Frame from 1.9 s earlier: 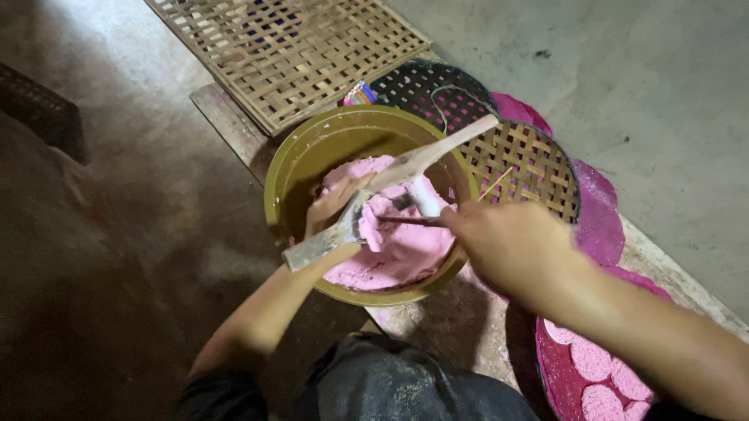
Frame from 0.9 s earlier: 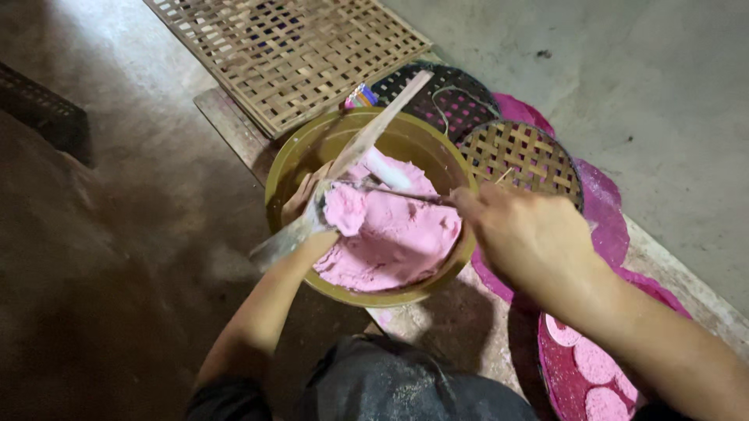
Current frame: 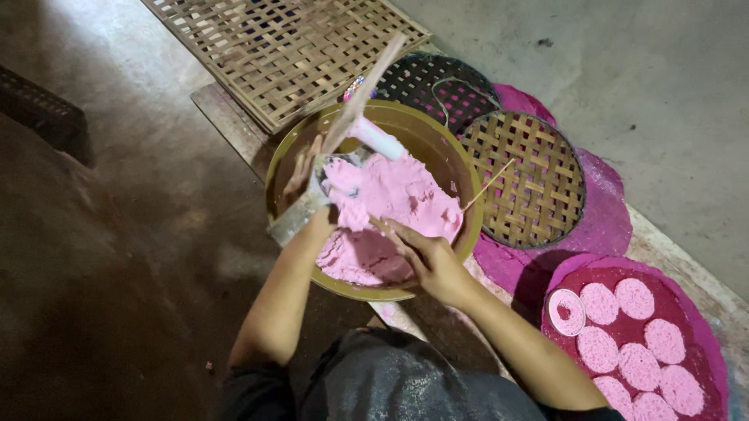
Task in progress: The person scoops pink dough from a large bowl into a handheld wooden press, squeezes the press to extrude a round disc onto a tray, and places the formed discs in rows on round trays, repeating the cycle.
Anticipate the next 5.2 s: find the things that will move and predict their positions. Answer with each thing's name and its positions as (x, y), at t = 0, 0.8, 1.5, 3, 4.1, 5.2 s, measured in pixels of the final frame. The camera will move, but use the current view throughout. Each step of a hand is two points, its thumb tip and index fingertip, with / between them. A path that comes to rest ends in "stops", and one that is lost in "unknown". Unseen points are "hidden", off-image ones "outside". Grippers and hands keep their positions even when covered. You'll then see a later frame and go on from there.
wooden dough press with brass barrel: (334, 164) (338, 160) (551, 411) (563, 378) (609, 336) outside
flat metal knife: (382, 227) (365, 228) (353, 229) stops
left hand: (356, 176)/(328, 142) (352, 198)/(351, 191) outside/(642, 419) (573, 404)/(583, 391) (599, 230)/(617, 240) (559, 350)/(588, 286)
right hand: (402, 241)/(390, 212) (409, 218)/(402, 183) (745, 394)/(640, 324) outside/(720, 364) (663, 369)/(615, 394) outside

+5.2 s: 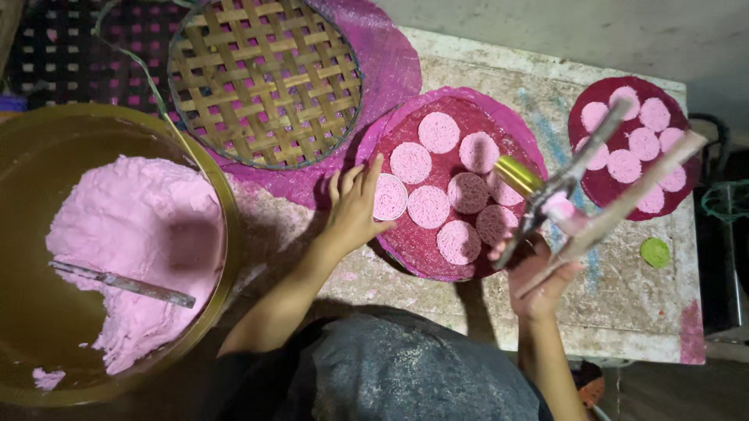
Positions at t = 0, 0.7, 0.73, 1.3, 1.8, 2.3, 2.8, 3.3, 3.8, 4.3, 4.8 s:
wooden dough press with brass barrel: (568, 213) (289, 87) (277, 92) (269, 116) (269, 116) (269, 116) (269, 116) (269, 116) (269, 116) (278, 89) (515, 165)
white ring mold: (387, 196) (320, 275) (319, 277) (321, 276) (321, 276) (321, 276) (321, 276) (321, 276) (321, 276) (333, 262) (412, 209)
dark red mesh mat with dough discs: (451, 187) (451, 187) (451, 187) (451, 187) (452, 191) (506, 188) (636, 230) (631, 221) stops
left hand: (395, 225)/(375, 154) (330, 298)/(297, 237) (331, 299)/(299, 239) (356, 217)/(356, 194) (391, 158)/(375, 141) (463, 149)/(446, 142) (633, 178)/(623, 170) (471, 166)/(471, 146) (293, 276)/(273, 263) (314, 258)/(306, 257) (424, 184)/(409, 159)
right hand: (586, 271)/(523, 229) (287, 154)/(316, 118) (274, 151)/(313, 110) (506, 139)/(512, 125) (538, 168)/(552, 152) (626, 188)/(623, 187) outside (621, 194)/(623, 182) (283, 167)/(306, 101) (273, 154)/(298, 102) (526, 233)/(511, 202)

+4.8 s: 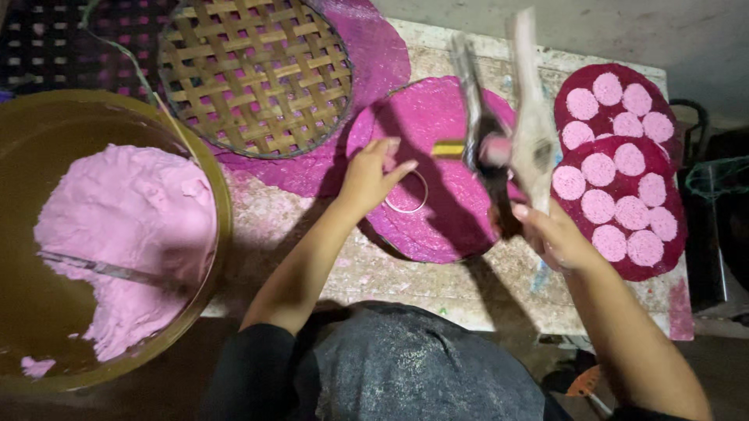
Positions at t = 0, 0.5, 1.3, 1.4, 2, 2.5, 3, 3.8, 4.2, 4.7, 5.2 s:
wooden dough press with brass barrel: (503, 146) (443, 176) (424, 159) (414, 158) (417, 156) (419, 159) (547, 165) (429, 131) (412, 132) (405, 121) (465, 82)
white ring mold: (405, 191) (401, 189) (401, 189) (401, 189) (401, 189) (401, 189) (406, 185) (403, 148) stops
left hand: (415, 165)/(400, 142) (360, 125)/(376, 106) (350, 99)/(362, 105) (338, 92)/(354, 101) (343, 98)/(362, 104) (351, 102)/(375, 107) (407, 216)/(401, 145) (331, 53)/(373, 63) (320, 70)/(352, 85) (313, 48)/(346, 69) (447, 150)/(446, 96)
right hand: (515, 208)/(500, 181) (495, 180)/(481, 222) (456, 170)/(468, 192) (447, 172)/(454, 187) (458, 168)/(462, 194) (460, 179)/(446, 185) (574, 203)/(520, 188) (472, 132)/(478, 174) (448, 130)/(459, 164) (437, 129)/(446, 144) (513, 129)/(518, 115)

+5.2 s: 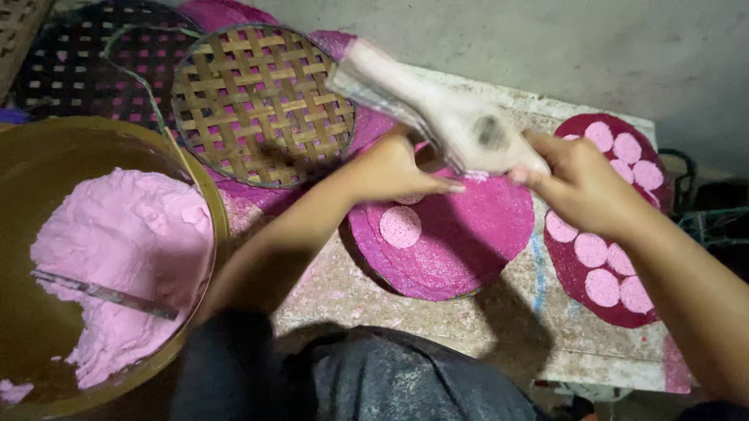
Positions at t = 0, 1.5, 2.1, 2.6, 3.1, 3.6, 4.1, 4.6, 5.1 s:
wooden dough press with brass barrel: (462, 129) outside outside outside (48, 298) (9, 309) outside outside outside
flat metal knife: (105, 294) (40, 276) (79, 272) (119, 267) (12, 333) (6, 337) (14, 307) (39, 303) (114, 292)
left hand: (444, 193)/(444, 141) outside outside outside (84, 307)/(59, 273) (41, 313)/outside (20, 296)/outside outside outside
right hand: (507, 179)/(512, 164) (84, 276)/(82, 258) (167, 308)/(120, 312) (162, 255)/(160, 259) (69, 307)/(52, 300) (63, 311)/(55, 299) (73, 299)/(60, 284) (71, 311)/(13, 299) (128, 307)/(96, 291)

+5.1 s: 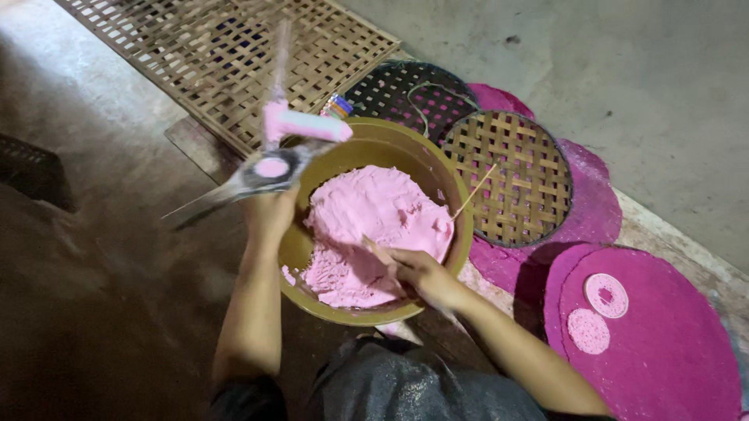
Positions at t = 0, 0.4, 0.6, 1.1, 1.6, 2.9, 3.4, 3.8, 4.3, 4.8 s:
wooden dough press with brass barrel: (273, 154) (476, 263) (529, 326) (646, 404) outside (654, 329) (663, 335) (675, 348) outside outside
white ring mold: (606, 295) (606, 295) (606, 295) (606, 295) (606, 295) (606, 295) (606, 295) (606, 295) (600, 335) (597, 285)
left hand: (298, 174)/(280, 163) (447, 308)/(458, 289) (497, 343)/(496, 309) outside (586, 263)/(582, 250) (611, 237)/(618, 243) (617, 236)/(643, 253) (570, 337)/(590, 313) (583, 360)/(620, 300) (575, 269)/(586, 230)
right hand: (386, 270)/(368, 246) (553, 228)/(527, 166) (631, 347)/(687, 283) outside outside (692, 376)/(665, 408) (720, 383)/(670, 406) (724, 409)/(665, 411) outside outside

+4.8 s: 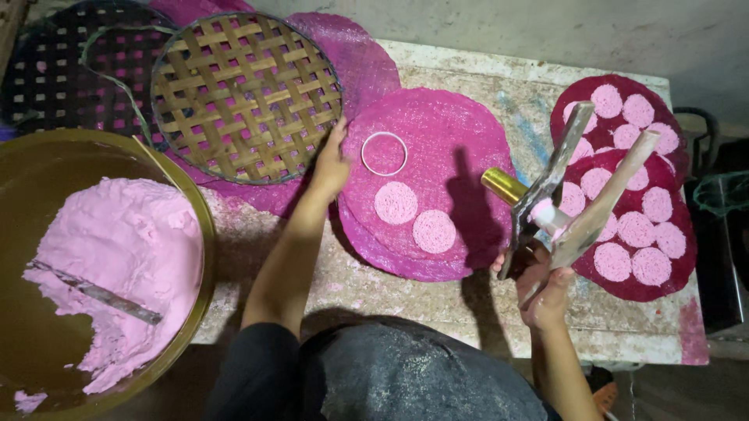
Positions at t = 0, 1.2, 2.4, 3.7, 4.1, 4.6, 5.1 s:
wooden dough press with brass barrel: (548, 214) (418, 201) (386, 186) (504, 185) (529, 205) (520, 215) (423, 214)
white ring mold: (384, 153) (384, 153) (384, 153) (382, 206) (391, 158) (381, 196) hidden
round tray lined with bright pink mesh: (427, 184) (415, 189) (415, 189) (415, 189) (427, 195) (429, 207) (429, 207)
left hand: (357, 150)/(344, 105) (309, 129)/(349, 129) (306, 135)/(323, 141) (384, 233)/(372, 166) (356, 155)/(344, 116) (370, 221)/(375, 210) (357, 139)/(381, 127)
right hand: (572, 280)/(517, 240) (470, 209)/(458, 247) (419, 196)/(434, 223) (530, 228)/(489, 221) (556, 256)/(516, 236) (546, 263)/(497, 245) (470, 218)/(464, 256)

